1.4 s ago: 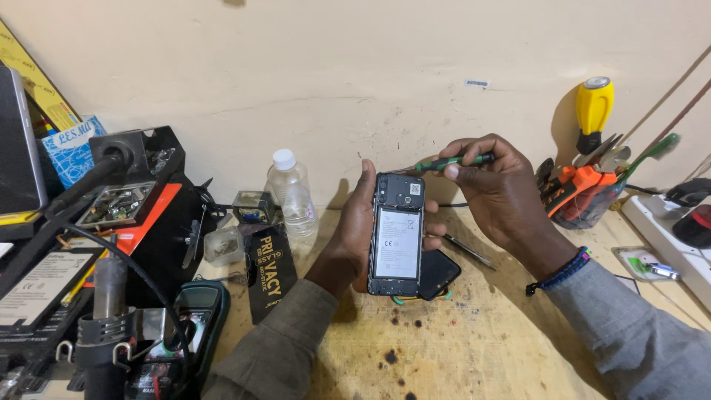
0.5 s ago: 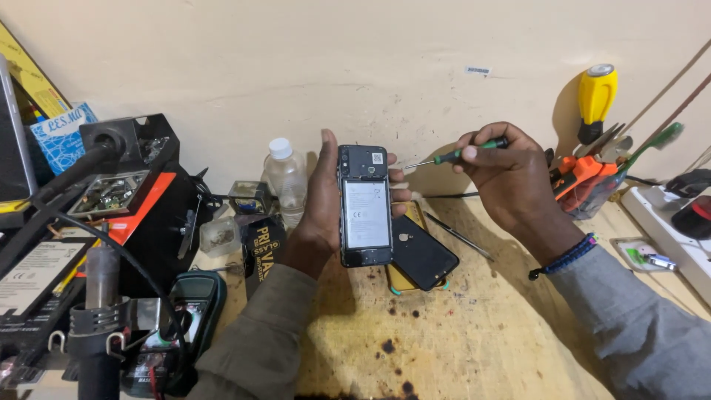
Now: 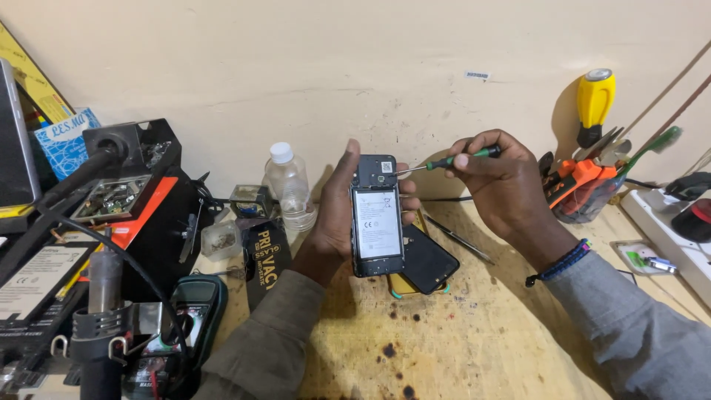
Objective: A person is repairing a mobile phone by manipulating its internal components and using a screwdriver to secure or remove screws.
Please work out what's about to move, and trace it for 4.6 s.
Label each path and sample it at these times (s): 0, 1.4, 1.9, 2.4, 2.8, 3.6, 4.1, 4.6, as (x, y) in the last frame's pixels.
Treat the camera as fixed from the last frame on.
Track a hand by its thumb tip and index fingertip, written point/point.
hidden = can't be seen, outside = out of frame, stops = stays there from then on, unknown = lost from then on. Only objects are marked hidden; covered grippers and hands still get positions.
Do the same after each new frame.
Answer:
left hand: (355, 146)/(409, 167) (347, 145)/(420, 167) (347, 143)/(408, 161) (343, 144)/(395, 156) stops
right hand: (457, 160)/(471, 149) (460, 166)/(474, 150) (466, 165)/(481, 150) (470, 165)/(487, 150) (470, 165)/(487, 150) (469, 162)/(486, 150) stops

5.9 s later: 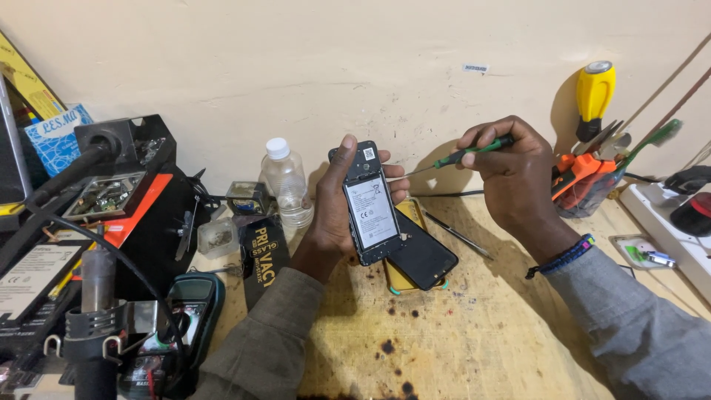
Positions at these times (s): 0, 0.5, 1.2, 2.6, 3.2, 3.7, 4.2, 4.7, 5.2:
small green-handled screwdriver: (450, 160) (439, 160) (433, 160) (417, 151) (413, 152) (412, 147) (409, 147) (412, 143) (422, 130)
left hand: (350, 141)/(389, 156) (348, 141)/(393, 158) (352, 142)/(396, 159) (329, 135)/(385, 157) (324, 142)/(391, 163) (318, 141)/(383, 160) (317, 139)/(383, 157) (313, 137)/(385, 151) (308, 139)/(388, 149)
right hand: (463, 155)/(483, 145) (439, 165)/(460, 160) (433, 163)/(443, 163) (414, 132)/(404, 122) (419, 148)/(407, 127) (414, 143)/(411, 126) (416, 149)/(406, 126) (414, 135)/(417, 119) (425, 126)/(430, 94)

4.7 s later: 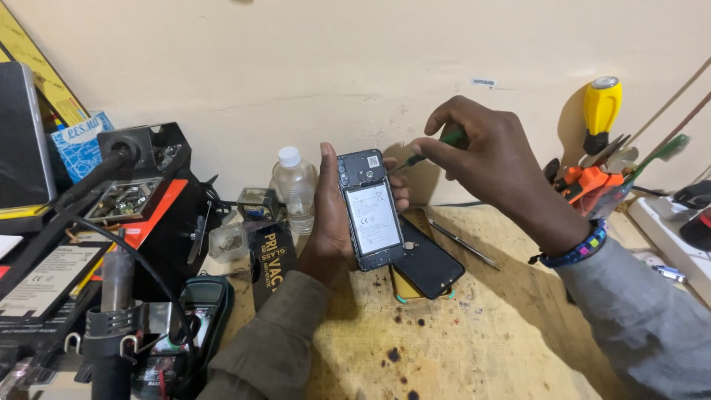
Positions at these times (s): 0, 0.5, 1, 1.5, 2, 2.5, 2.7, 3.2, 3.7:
opened smartphone with exposed battery: (370, 209) (372, 209) (366, 207) (364, 208) (367, 209) (382, 224) stops
small green-handled screwdriver: (423, 154) (433, 142) (460, 171) (448, 205) (437, 214) (472, 155) (469, 155) (462, 157) (461, 159)
left hand: (326, 146)/(395, 161) (321, 148)/(399, 159) (320, 145)/(389, 152) (323, 142)/(388, 153) (325, 142)/(390, 156) (355, 153)/(420, 169) (359, 154)/(423, 169) stops
right hand: (425, 147)/(428, 131) (436, 138)/(442, 107) (461, 164)/(481, 135) (452, 195)/(449, 165) (438, 208)/(432, 178) (490, 148)/(502, 126) (481, 149)/(496, 132) (471, 155)/(490, 137) (469, 158)/(487, 145)

